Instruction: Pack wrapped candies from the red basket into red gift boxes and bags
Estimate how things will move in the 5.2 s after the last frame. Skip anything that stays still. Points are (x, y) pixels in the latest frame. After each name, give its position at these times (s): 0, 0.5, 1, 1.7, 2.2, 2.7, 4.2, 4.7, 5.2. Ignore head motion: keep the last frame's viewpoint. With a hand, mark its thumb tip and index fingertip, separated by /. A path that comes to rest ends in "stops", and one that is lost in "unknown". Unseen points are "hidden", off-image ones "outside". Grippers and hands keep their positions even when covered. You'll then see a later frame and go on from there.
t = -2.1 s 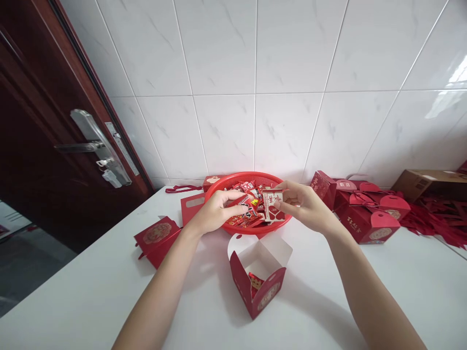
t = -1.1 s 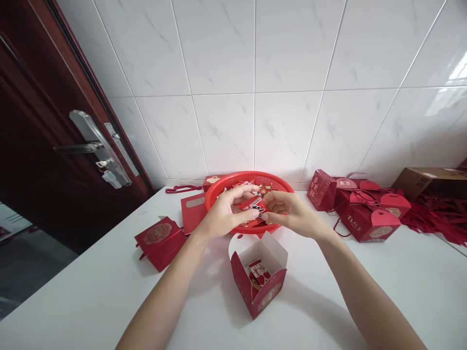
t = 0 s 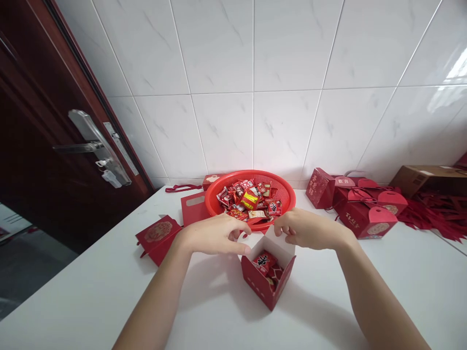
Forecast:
red gift box with gold emblem: (268, 270) (279, 269) (283, 275) (279, 269) (279, 266) (279, 268) (415, 228) stops
left hand: (250, 251)/(249, 242) (263, 270)/(259, 241) (263, 260)/(268, 245) (276, 254)/(266, 265) (274, 263)/(271, 262) (275, 260)/(272, 263) (251, 237)/(254, 218) (198, 188)/(202, 179) (174, 234)/(172, 215)
right hand: (293, 236)/(279, 240) (301, 249)/(284, 233) (305, 292)/(292, 268) (288, 266)/(281, 250) (282, 255)/(277, 243) (278, 283)/(274, 261) (395, 206)/(407, 212) (392, 187)/(399, 184) (287, 198)/(286, 195)

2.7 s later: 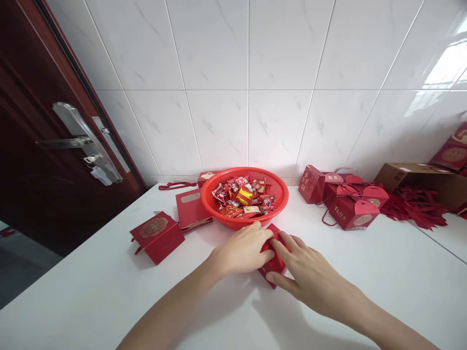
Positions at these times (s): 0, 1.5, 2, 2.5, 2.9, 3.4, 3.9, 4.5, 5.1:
red gift box with gold emblem: (273, 257) (390, 217) stops
red gift box with rope handles: (158, 237) (158, 237) (158, 237) (159, 239) (220, 272) (276, 266) (277, 257) (269, 261) (255, 262)
left hand: (269, 251)/(266, 253) (247, 229)/(249, 212) (196, 182)/(199, 174) (171, 229)/(167, 212) (208, 294)/(244, 235) (274, 285)/(298, 263) (268, 263)/(272, 267) (260, 283)/(252, 284) (240, 276)/(242, 260)
right hand: (272, 271)/(269, 252) (377, 200)/(388, 204) (374, 182)/(381, 179) (280, 192)/(279, 189) (248, 210)/(245, 222) (276, 236)/(281, 236) (301, 252)/(285, 242) (298, 262)/(265, 246) (278, 276)/(271, 245)

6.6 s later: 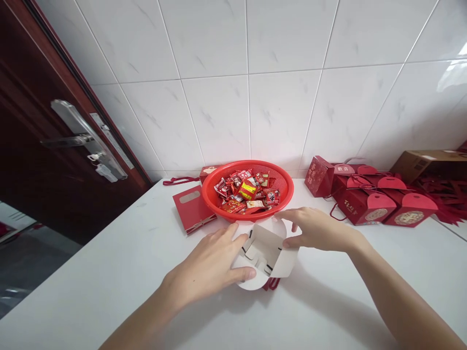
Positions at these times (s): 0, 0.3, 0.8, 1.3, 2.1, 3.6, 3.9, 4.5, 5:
left hand: (253, 269)/(248, 256) (253, 254)/(249, 242) (251, 217)/(259, 212) (251, 218)/(261, 203) (247, 199)/(250, 193) (247, 176)/(252, 174) (244, 178)/(248, 184) (242, 185)/(239, 183) (250, 195)/(251, 196)
right hand: (284, 243)/(273, 223) (285, 227)/(275, 212) (263, 189)/(261, 189) (258, 191)/(258, 191) (260, 185)/(260, 184) (267, 174)/(267, 172) stops

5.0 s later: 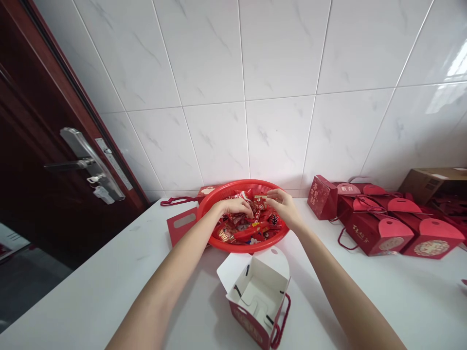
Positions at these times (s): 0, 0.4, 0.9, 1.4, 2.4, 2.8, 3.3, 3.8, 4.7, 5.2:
orange-red wrapped candy: hidden hidden hidden hidden hidden hidden hidden (255, 204) (264, 203) (270, 213)
silver-white wrapped candy: hidden hidden hidden hidden (247, 202) (248, 208) (260, 215) stops
left hand: (249, 218)/(251, 219) (244, 209)/(241, 207) (251, 208)/(252, 202) (245, 223)/(248, 218) (249, 218)/(248, 211) (253, 198)/(247, 194) (255, 192)/(252, 192) (260, 196)/(259, 191) (262, 203)/(262, 197) (249, 223)/(246, 219)
right hand: (267, 200)/(266, 195) (267, 201)/(266, 197) (266, 202)/(266, 199) (267, 201)/(267, 196) (267, 201)/(266, 197) (266, 201)/(266, 198) (260, 206)/(260, 202) (255, 205)/(254, 205) (262, 202)/(264, 197) (267, 203)/(267, 202)

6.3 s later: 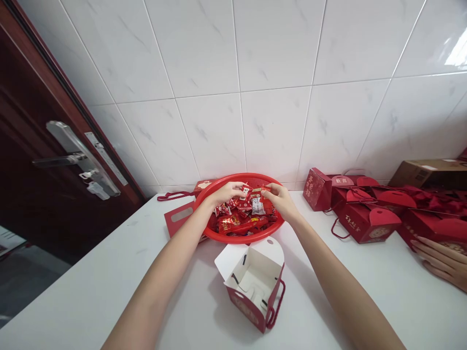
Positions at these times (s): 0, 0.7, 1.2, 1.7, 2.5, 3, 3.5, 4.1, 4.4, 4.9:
red gift box with rope handles: (253, 284) (253, 284) (253, 284) (253, 284) (253, 284) (256, 291) (266, 300) (289, 310) (293, 307) (283, 292)
orange-red wrapped candy: (268, 205) (256, 226) (248, 320) (248, 320) hidden hidden hidden hidden hidden hidden
red candy with white label: (244, 191) (241, 198) (253, 238) (251, 306) (251, 306) (251, 306) hidden hidden hidden hidden
red candy with dotted pattern: hidden (230, 215) (232, 231) (229, 232) (239, 290) (239, 290) (239, 290) hidden hidden hidden
left hand: (248, 196)/(249, 194) (247, 200)/(244, 200) (257, 244)/(254, 229) (237, 220)/(250, 202) (233, 215)/(238, 212) (230, 277)/(225, 262) (240, 323)/(247, 294) (279, 338)/(283, 315) (275, 317)/(287, 325) (261, 288)/(268, 296)
right hand: (260, 190)/(262, 193) (253, 230)/(250, 226) (251, 226)/(256, 224) (246, 242)/(253, 242) (256, 253)/(252, 252) (275, 291)/(270, 254) (275, 275)/(267, 246) (290, 278)/(276, 248) (299, 271)/(275, 243) (295, 274)/(279, 240)

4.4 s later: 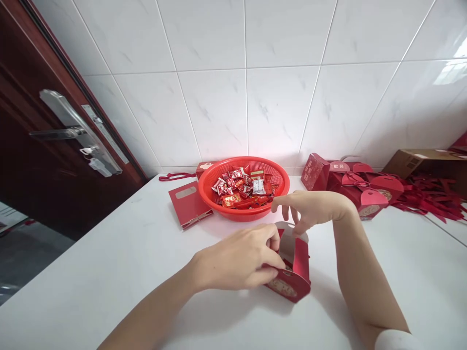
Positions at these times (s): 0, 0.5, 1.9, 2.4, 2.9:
red gift box with rope handles: (287, 265) (279, 255) (282, 249) (281, 252) (283, 253)
left hand: (274, 269)/(283, 275) (261, 249)/(267, 255) (285, 246)/(279, 235) (286, 249)/(275, 236) (295, 242)/(297, 219)
right hand: (295, 237)/(274, 216) (292, 238)/(278, 214) (304, 245)/(301, 242) (304, 218)/(311, 225) (285, 224)/(288, 219)

